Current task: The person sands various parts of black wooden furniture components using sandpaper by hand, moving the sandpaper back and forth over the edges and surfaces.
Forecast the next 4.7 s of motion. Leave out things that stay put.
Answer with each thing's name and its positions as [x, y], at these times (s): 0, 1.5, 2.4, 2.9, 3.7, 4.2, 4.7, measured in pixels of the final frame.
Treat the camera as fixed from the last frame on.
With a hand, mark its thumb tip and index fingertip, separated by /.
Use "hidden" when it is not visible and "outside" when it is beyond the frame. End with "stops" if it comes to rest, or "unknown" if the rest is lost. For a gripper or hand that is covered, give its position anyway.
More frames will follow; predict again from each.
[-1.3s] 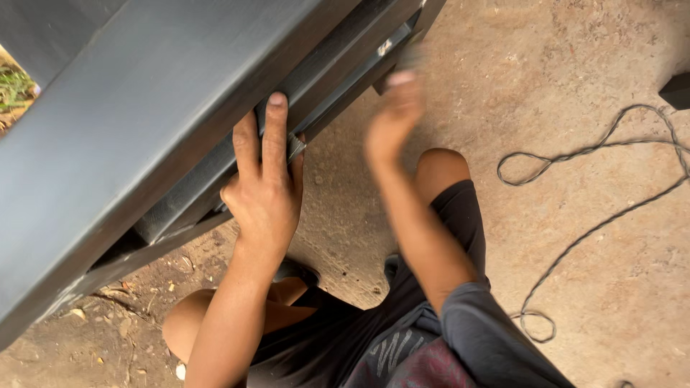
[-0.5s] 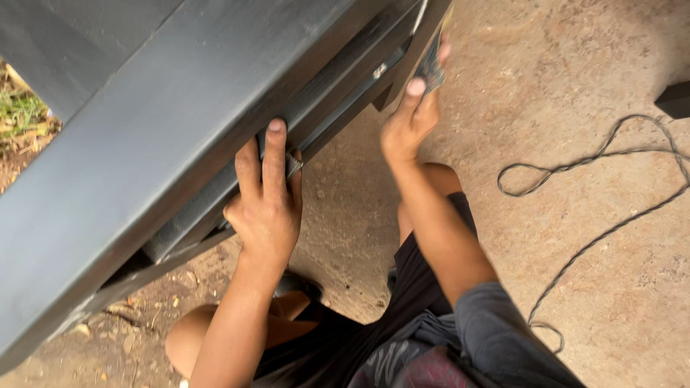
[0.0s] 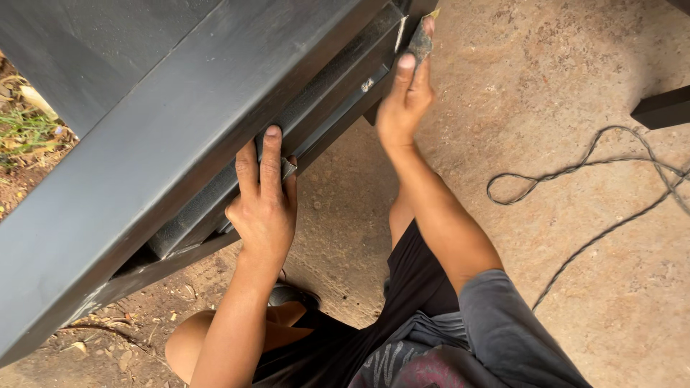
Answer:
gray sandpaper piece with yellow backing: [422, 39] outside outside outside outside [168, 179] [178, 283]
gray sandpaper piece with yellow backing: [287, 167] outside outside outside outside hidden hidden
left hand: [288, 174]/[269, 131] [389, 14]/outside outside outside outside outside unknown
right hand: [407, 72]/[417, 50] outside outside outside [337, 62]/[341, 19] [183, 215]/[139, 214] [180, 273]/[144, 293]

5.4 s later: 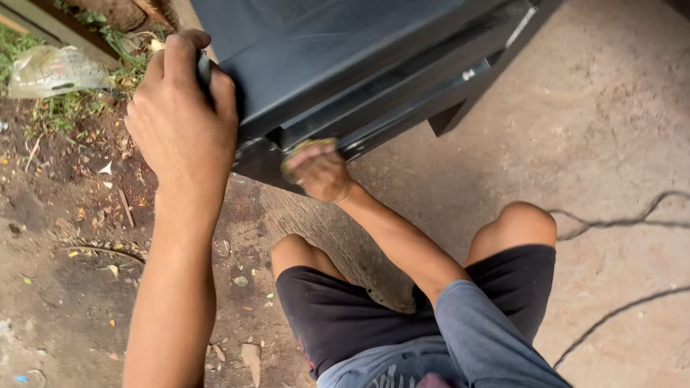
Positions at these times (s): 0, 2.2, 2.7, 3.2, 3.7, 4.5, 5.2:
gray sandpaper piece with yellow backing: [307, 154] [477, 58] [347, 133] [417, 126] [466, 104] [481, 91] [314, 152]
gray sandpaper piece with yellow backing: [204, 69] [228, 79] [252, 195] [280, 184] [293, 185] [292, 187] [287, 179]
left hand: [202, 76]/[192, 42] [248, 68]/[227, 74] [278, 177]/[222, 166] [306, 173]/[280, 160] [313, 172]/[293, 167] [312, 175]/[297, 173] [306, 173]/[298, 169]
right hand: [311, 158]/[303, 145] [510, 77]/[495, 54] [368, 114]/[373, 103] [406, 140]/[417, 120] [443, 112]/[474, 95] [463, 100]/[456, 97] [312, 170]/[323, 148]

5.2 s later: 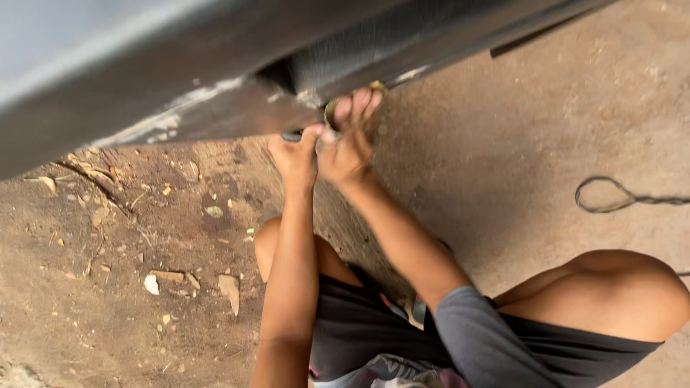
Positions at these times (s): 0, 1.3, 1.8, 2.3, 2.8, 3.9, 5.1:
gray sandpaper piece with yellow backing: [343, 108] hidden [354, 136] [302, 152] [301, 153] [488, 234] [622, 106]
gray sandpaper piece with yellow backing: [291, 136] [301, 158] [298, 152] [283, 147] [296, 155] [483, 182] [513, 79]
left hand: [321, 132]/[309, 122] [316, 144]/[298, 127] [321, 141]/[302, 129] [289, 138]/[287, 118] [300, 142]/[302, 147] [462, 186]/[476, 168] [506, 70]/[509, 87]
right hand: [336, 136]/[359, 104] [348, 129]/[343, 128] [352, 152]/[349, 155] [310, 155]/[291, 140] [302, 154]/[277, 155] [491, 248]/[500, 229] [640, 120]/[633, 110]

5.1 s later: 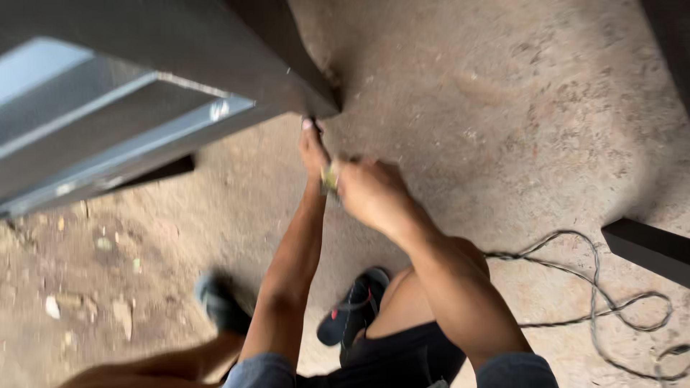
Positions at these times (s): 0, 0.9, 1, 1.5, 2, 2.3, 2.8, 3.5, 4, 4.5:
gray sandpaper piece with yellow backing: [330, 178] [339, 168] [337, 161] [343, 169] [350, 158] [348, 163] [332, 121] [340, 145] [338, 153] [293, 181]
gray sandpaper piece with yellow backing: [316, 125] [301, 124] [300, 124] [299, 125] [297, 126] [315, 120] [311, 118] [287, 134] [309, 142] [290, 147]
left hand: [302, 118]/[317, 131] [303, 120]/[309, 109] [302, 124]/[311, 123] [309, 109]/[313, 105] [297, 127]/[313, 128] [299, 110]/[314, 118] [299, 117]/[313, 114] [281, 136]/[304, 143] [290, 156]/[306, 147] [248, 142]/[289, 152]
right hand: [344, 192]/[345, 181] [355, 160]/[355, 149] [355, 166]/[356, 155] [359, 165]/[358, 154] [371, 156]/[371, 146] [364, 162]/[364, 151] [342, 126]/[344, 115] [348, 136]/[347, 129] [354, 151]/[350, 141] [316, 156]/[332, 138]

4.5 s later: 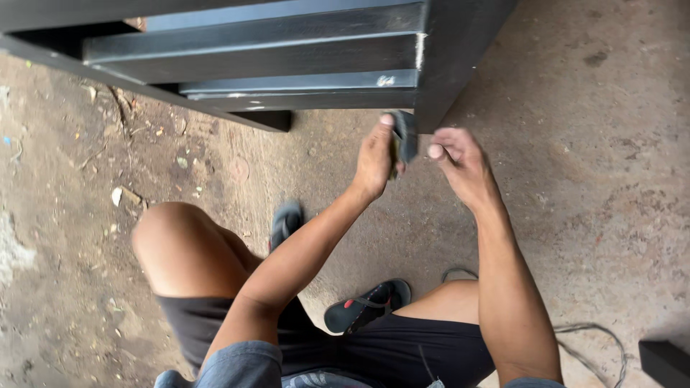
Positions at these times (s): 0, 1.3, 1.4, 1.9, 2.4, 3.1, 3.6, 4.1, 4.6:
gray sandpaper piece with yellow backing: [394, 162] [345, 120] [346, 125] [350, 126] [354, 125] [354, 127] stops
gray sandpaper piece with yellow backing: [404, 134] [440, 114] [437, 109] [429, 124] [424, 134] [418, 135] [416, 143] [435, 138] [437, 136]
left hand: [377, 116]/[398, 138] [329, 103]/[357, 105] [329, 103]/[355, 105] [344, 100]/[362, 97] [344, 101]/[365, 98] [345, 102]/[367, 101] [347, 97]/[366, 103] [344, 103]/[363, 105] [344, 103]/[365, 105]
right hand: [426, 146]/[442, 139] [420, 116]/[449, 116] [411, 118]/[445, 115] [426, 133]/[430, 131] [426, 146]/[433, 142] [429, 138]/[427, 133] [428, 158]/[426, 149] [431, 140]/[438, 137] [429, 136]/[432, 135]

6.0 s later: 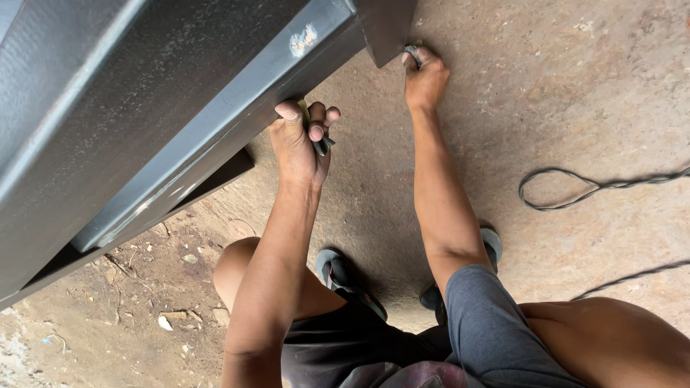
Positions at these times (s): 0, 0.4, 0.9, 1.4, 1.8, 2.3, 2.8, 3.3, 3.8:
gray sandpaper piece with yellow backing: [412, 54] [418, 46] [395, 53] [394, 51] [401, 56] [400, 46] [388, 50] [384, 55] [387, 47]
left hand: [280, 102]/[308, 82] [279, 103]/[309, 79] [276, 98]/[305, 63] [279, 105]/[304, 90] [279, 103]/[305, 73] [276, 95]/[300, 70] [286, 98]/[296, 70] [293, 93]/[303, 75] [288, 96]/[299, 77]
right hand: [407, 49]/[409, 46] [408, 44]/[414, 47] [392, 62]/[404, 43] [392, 57]/[403, 43] [396, 62]/[396, 56] [396, 55]/[394, 43] [380, 59]/[383, 43] [373, 61]/[406, 24] [380, 53]/[415, 19]

